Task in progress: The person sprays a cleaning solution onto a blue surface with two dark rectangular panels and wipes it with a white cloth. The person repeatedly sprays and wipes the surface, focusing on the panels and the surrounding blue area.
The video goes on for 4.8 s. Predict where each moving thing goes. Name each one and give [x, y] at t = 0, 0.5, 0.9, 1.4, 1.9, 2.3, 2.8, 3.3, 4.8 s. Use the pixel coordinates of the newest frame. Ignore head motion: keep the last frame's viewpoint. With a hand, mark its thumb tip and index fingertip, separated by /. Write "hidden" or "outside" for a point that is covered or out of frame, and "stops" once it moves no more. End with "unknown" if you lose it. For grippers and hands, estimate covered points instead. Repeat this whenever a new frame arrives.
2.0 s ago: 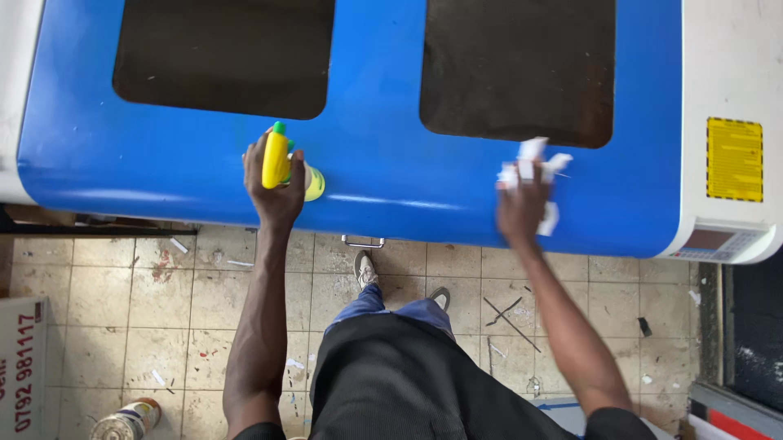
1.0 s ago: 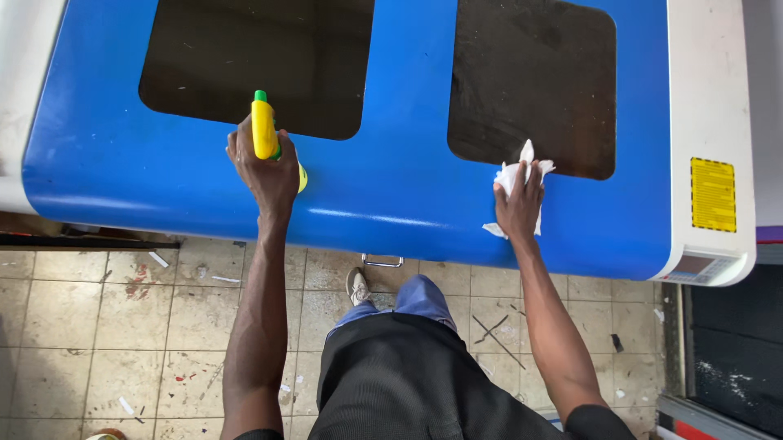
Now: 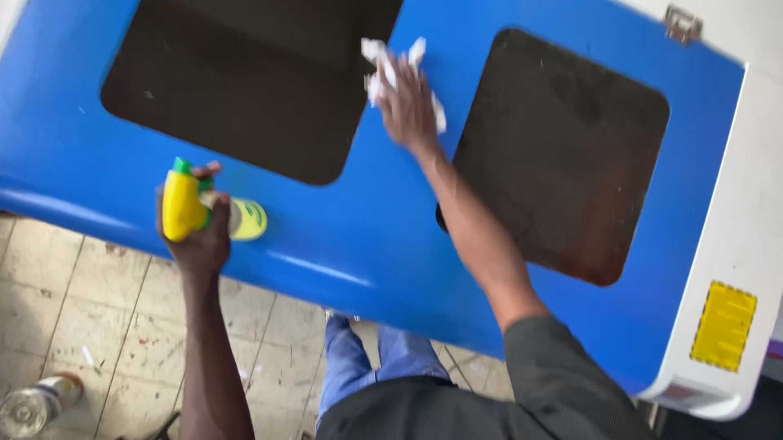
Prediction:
yellow spray bottle with green nozzle: [198, 208] [204, 197] [213, 184] [243, 170] [288, 105] [284, 88] [285, 62] [293, 65] [286, 62]
white wiping cloth: [399, 81] [404, 184] [401, 247] [406, 214] [429, 113] [442, 20] [415, 96] [382, 203] [423, 159]
left hand: [224, 197]/[201, 180] [230, 191]/[219, 168] [239, 180]/[212, 146] [262, 171]/[243, 144] [308, 112]/[298, 88] [304, 91]/[302, 66] [304, 69]/[301, 52] [309, 67]/[305, 45] [299, 68]/[297, 44]
right hand: [365, 88]/[367, 46] [367, 197]/[376, 164] [370, 249]/[381, 223] [376, 222]/[392, 191] [406, 117]/[414, 94] [407, 18]/outside [373, 96]/[388, 62] [345, 211]/[350, 179] [390, 166]/[412, 138]

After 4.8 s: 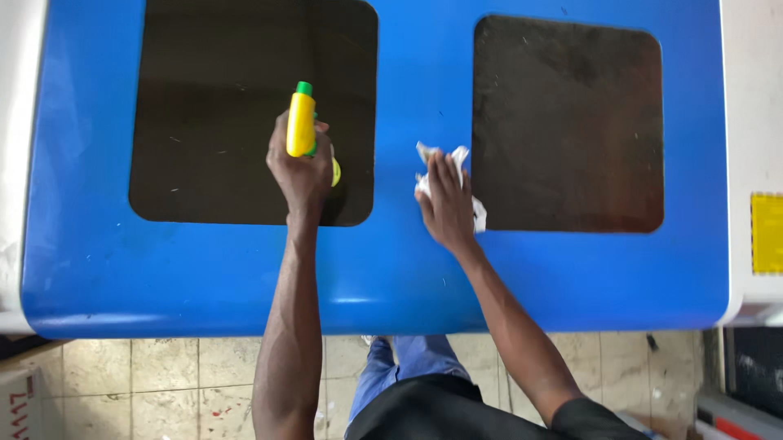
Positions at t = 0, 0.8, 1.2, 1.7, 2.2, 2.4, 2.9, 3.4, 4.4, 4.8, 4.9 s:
yellow spray bottle with green nozzle: [305, 134] [302, 158] [296, 153] [317, 168] [362, 347] [384, 347] [401, 346] [424, 336] [403, 343] [404, 305] [408, 296]
white wiping cloth: [445, 178] hidden hidden [431, 175] [439, 244] [438, 247] [445, 255] [459, 271] [457, 276] stops
left hand: [317, 136]/[312, 116] [322, 147]/[306, 138] [315, 140]/[299, 124] [350, 175]/[325, 143] [398, 342]/[384, 321] [414, 355]/[399, 337] [433, 336]/[412, 335] [445, 315]/[427, 325] [426, 324]/[411, 329] [439, 287]/[415, 288] [443, 275]/[417, 275]

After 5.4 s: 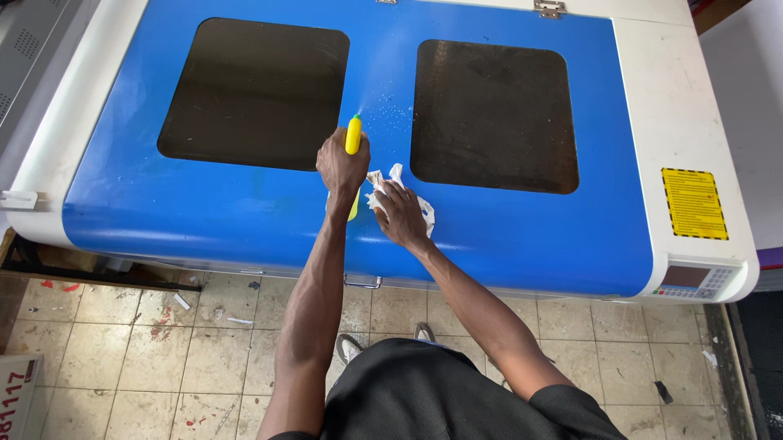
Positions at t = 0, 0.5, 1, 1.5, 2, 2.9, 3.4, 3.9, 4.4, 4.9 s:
yellow spray bottle with green nozzle: [354, 147] [349, 139] [298, 160] [311, 161] [306, 163] [343, 207] [423, 264] [436, 264] [432, 258] [417, 273]
white wiping cloth: [395, 197] [394, 192] [391, 196] [392, 194] [391, 197] [431, 206] [581, 215] [582, 214] [559, 211] [548, 211]
left hand: [367, 135]/[359, 144] [368, 133]/[352, 132] [314, 140]/[304, 144] [329, 147]/[318, 154] [324, 145]/[316, 147] [370, 194]/[358, 192] [448, 253]/[427, 266] [456, 252]/[444, 258] [448, 241]/[437, 256] [432, 254]/[423, 268]
right hand: [370, 207]/[367, 190] [371, 205]/[368, 189] [370, 207]/[370, 192] [369, 207]/[369, 191] [369, 206]/[367, 190] [412, 218]/[409, 200] [562, 220]/[570, 206] [563, 220]/[570, 206] [537, 219]/[545, 204] [527, 223]/[533, 207]

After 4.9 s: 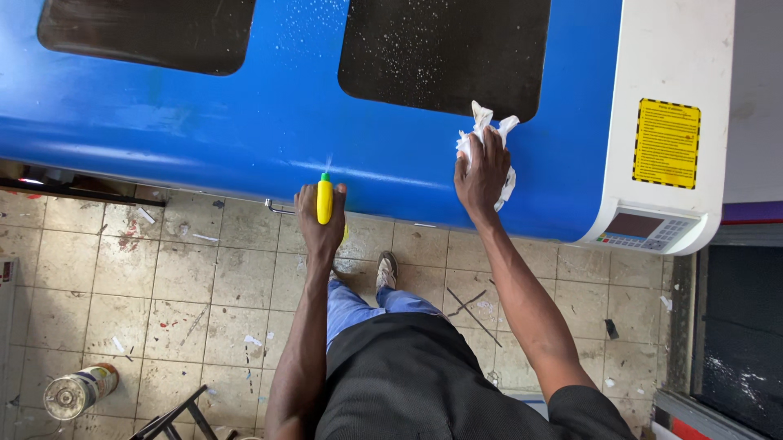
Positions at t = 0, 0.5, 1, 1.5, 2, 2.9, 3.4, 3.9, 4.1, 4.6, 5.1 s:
yellow spray bottle with green nozzle: [325, 205] [349, 222] [377, 243] [433, 228] [471, 227] [471, 221] [495, 229] [482, 230] [493, 242] [471, 256] [400, 246]
white wiping cloth: [486, 145] [486, 146] [486, 151] [521, 153] [550, 160] [554, 161] [554, 161] [613, 168] [633, 166] [628, 179] [558, 176]
left hand: [342, 186]/[334, 201] [368, 210]/[358, 220] [399, 233]/[384, 243] [455, 221]/[443, 230] [491, 215]/[479, 228] [486, 210]/[478, 222] [515, 213]/[502, 224] [501, 226]/[494, 228] [515, 239]/[502, 242] [491, 260]/[475, 262] [425, 248]/[410, 248]
right hand: [461, 157]/[470, 139] [458, 155]/[467, 137] [460, 154]/[469, 136] [499, 160]/[504, 141] [528, 171]/[535, 155] [531, 168]/[537, 153] [531, 172]/[539, 155] [588, 171]/[607, 151] [616, 160]/[637, 140] [632, 156]/[634, 134] [529, 178]/[549, 158]

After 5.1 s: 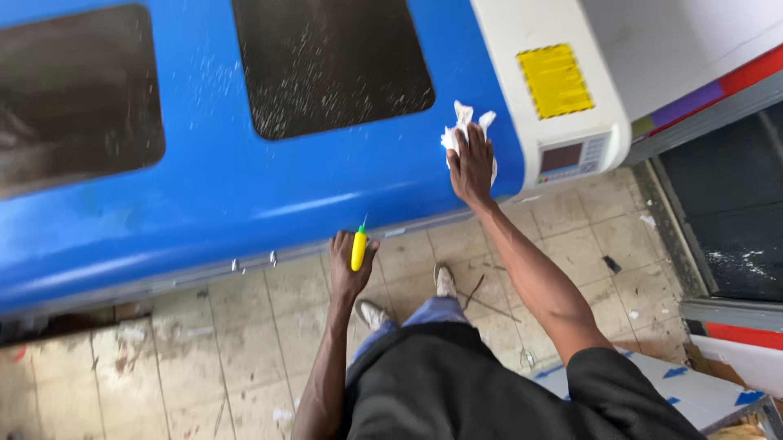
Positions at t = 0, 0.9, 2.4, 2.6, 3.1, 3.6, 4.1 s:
yellow spray bottle with green nozzle: [358, 252] [390, 243] [266, 287] [279, 295] [283, 265] [335, 279] [269, 291]
white wiping cloth: [467, 136] [469, 126] [447, 123] [305, 138] [433, 160] [420, 178] [482, 144]
left hand: [381, 244]/[369, 251] [407, 230]/[398, 241] [277, 278]/[272, 275] [286, 281]/[283, 279] [292, 249]/[288, 250] [344, 258]/[339, 260] [281, 276]/[279, 276]
right hand: [443, 147]/[454, 124] [451, 136]/[459, 109] [418, 132]/[436, 107] [272, 169]/[273, 135] [407, 171]/[421, 141] [392, 195]/[391, 168] [462, 145]/[475, 125]

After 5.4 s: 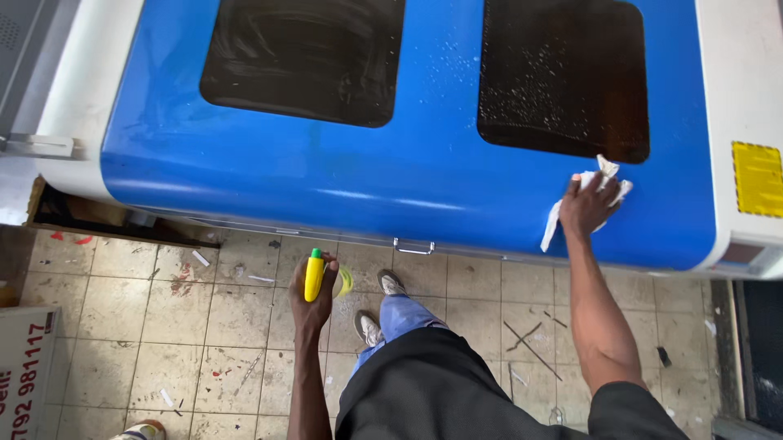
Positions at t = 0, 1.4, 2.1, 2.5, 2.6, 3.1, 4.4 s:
yellow spray bottle with green nozzle: [318, 279] [301, 222] [151, 277] [90, 309] [83, 312] [62, 302] [28, 169]
white wiping cloth: [593, 192] [357, 170] [315, 157] [157, 170] [178, 174] [317, 155] [148, 78]
left hand: [339, 265]/[334, 265] [322, 208]/[317, 210] [175, 263]/[175, 262] [114, 293]/[114, 290] [106, 293]/[107, 290] [84, 285]/[80, 283] [54, 163]/[62, 162]
right hand: [571, 168]/[601, 161] [351, 195]/[342, 173] [292, 161]/[300, 138] [148, 186]/[129, 161] [170, 189]/[155, 164] [279, 145]/[308, 128] [116, 89]/[127, 63]

